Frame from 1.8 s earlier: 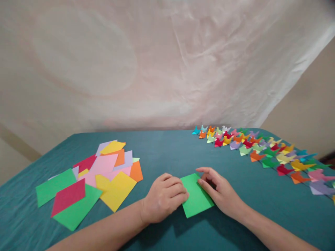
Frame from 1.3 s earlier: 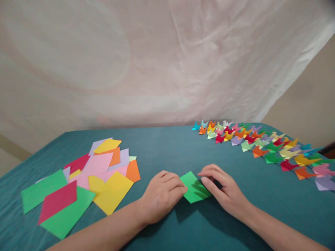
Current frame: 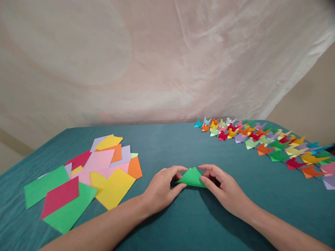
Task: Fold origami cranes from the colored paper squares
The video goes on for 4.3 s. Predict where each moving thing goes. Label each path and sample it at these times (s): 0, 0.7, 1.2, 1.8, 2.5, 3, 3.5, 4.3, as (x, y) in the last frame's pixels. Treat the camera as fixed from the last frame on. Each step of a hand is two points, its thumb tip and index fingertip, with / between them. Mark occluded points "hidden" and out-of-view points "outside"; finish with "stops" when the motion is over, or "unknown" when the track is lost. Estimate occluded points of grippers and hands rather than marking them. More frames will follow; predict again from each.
left hand: (184, 186)/(187, 172) (186, 189)/(190, 189) (187, 187)/(188, 189) (188, 188)/(192, 176) (199, 213)/(200, 183) stops
right hand: (203, 178)/(199, 170) (200, 194)/(195, 195) (199, 190)/(203, 196) (202, 179)/(202, 186) (201, 176)/(203, 182) stops

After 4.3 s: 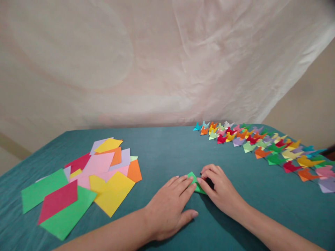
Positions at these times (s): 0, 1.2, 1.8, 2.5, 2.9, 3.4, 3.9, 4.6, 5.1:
right hand: (201, 180)/(202, 184) (200, 194)/(194, 191) (195, 202)/(192, 190) (198, 211)/(198, 195) (210, 215)/(214, 206) (208, 196)/(197, 192) (207, 202)/(198, 193) stops

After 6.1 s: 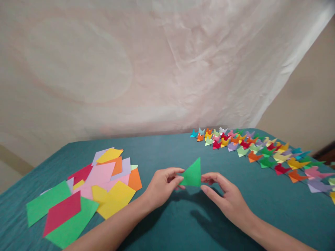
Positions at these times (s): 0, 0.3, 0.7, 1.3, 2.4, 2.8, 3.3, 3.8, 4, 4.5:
green origami paper square: (192, 175) (193, 178) (194, 181) (192, 179) (192, 178) (194, 185) (193, 187) (190, 185) (190, 185) (191, 182)
left hand: (183, 178)/(186, 174) (187, 183)/(186, 172) (188, 194)/(194, 179) (187, 193)/(192, 179) (183, 185)/(186, 169) (181, 189)/(185, 166) (184, 197)/(194, 192) (184, 189)/(187, 189) (183, 187)/(184, 188) (181, 184)/(185, 185)
right hand: (205, 187)/(203, 181) (203, 185)/(204, 186) (203, 183)/(200, 184) (201, 184)/(197, 183) (204, 184)/(201, 178) (203, 187)/(195, 185) (202, 188)/(190, 184) (202, 188)/(191, 186) (201, 185)/(192, 185) (204, 181)/(196, 180)

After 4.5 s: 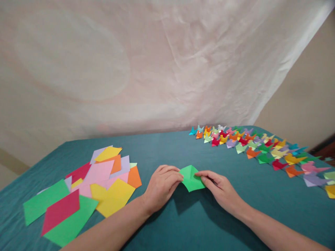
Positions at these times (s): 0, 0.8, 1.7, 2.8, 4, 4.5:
green origami paper square: (191, 178) (191, 181) (191, 178) (186, 184) (184, 179) (185, 175)
left hand: (181, 181)/(184, 182) (186, 183)/(188, 189) (183, 175)/(183, 185) (180, 180)/(181, 169) (181, 184)/(175, 188) (191, 199)/(191, 180)
right hand: (203, 177)/(195, 176) (202, 183)/(203, 189) (203, 177)/(208, 189) (198, 190)/(188, 188) (190, 176)/(194, 183) (189, 174)/(193, 179)

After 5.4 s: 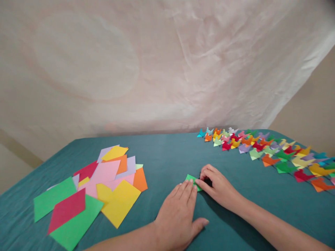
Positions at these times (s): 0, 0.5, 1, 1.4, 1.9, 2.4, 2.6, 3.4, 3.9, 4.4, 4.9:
left hand: (209, 223)/(199, 189) (210, 222)/(200, 190) (208, 220)/(201, 190) (208, 221)/(200, 190) (206, 217)/(199, 189) (207, 223)/(198, 190) (208, 223)/(198, 191) (207, 230)/(196, 195) (207, 231)/(198, 194) (207, 225)/(200, 193) (200, 221)/(188, 198)
right hand: (199, 180)/(203, 184) (199, 180)/(203, 184) (199, 180)/(203, 184) (199, 181)/(203, 184) (199, 181)/(202, 184) (208, 192)/(199, 192) (208, 202)/(195, 195) (210, 198)/(200, 195) (218, 190)/(211, 193) (207, 198)/(199, 194) (207, 197)/(200, 194)

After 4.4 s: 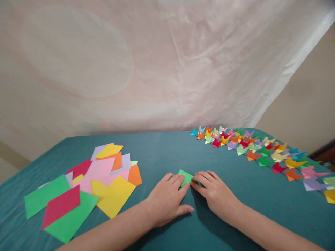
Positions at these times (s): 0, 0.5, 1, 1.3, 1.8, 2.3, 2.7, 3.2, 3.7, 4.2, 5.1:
green origami paper square: (186, 178) (184, 179) (184, 181) (184, 180) (182, 180) (183, 179) (183, 172) stops
left hand: (195, 212)/(190, 185) (189, 209)/(179, 190) (181, 207)/(175, 195) (179, 202)/(174, 194) (180, 190)/(177, 179) (180, 188)/(180, 169) (176, 181)/(178, 179) (171, 178)/(177, 179) (171, 177)/(177, 177) (178, 179)/(181, 180) (175, 178)/(177, 179)
right hand: (197, 189)/(189, 187) (196, 189)/(190, 186) (205, 185)/(200, 186) (208, 182)/(198, 182) (191, 179)/(186, 168) (192, 174)/(188, 168) (193, 171)/(189, 167) (192, 175)/(188, 173) (193, 175)/(185, 172) (195, 171)/(186, 168) (194, 175)/(188, 176)

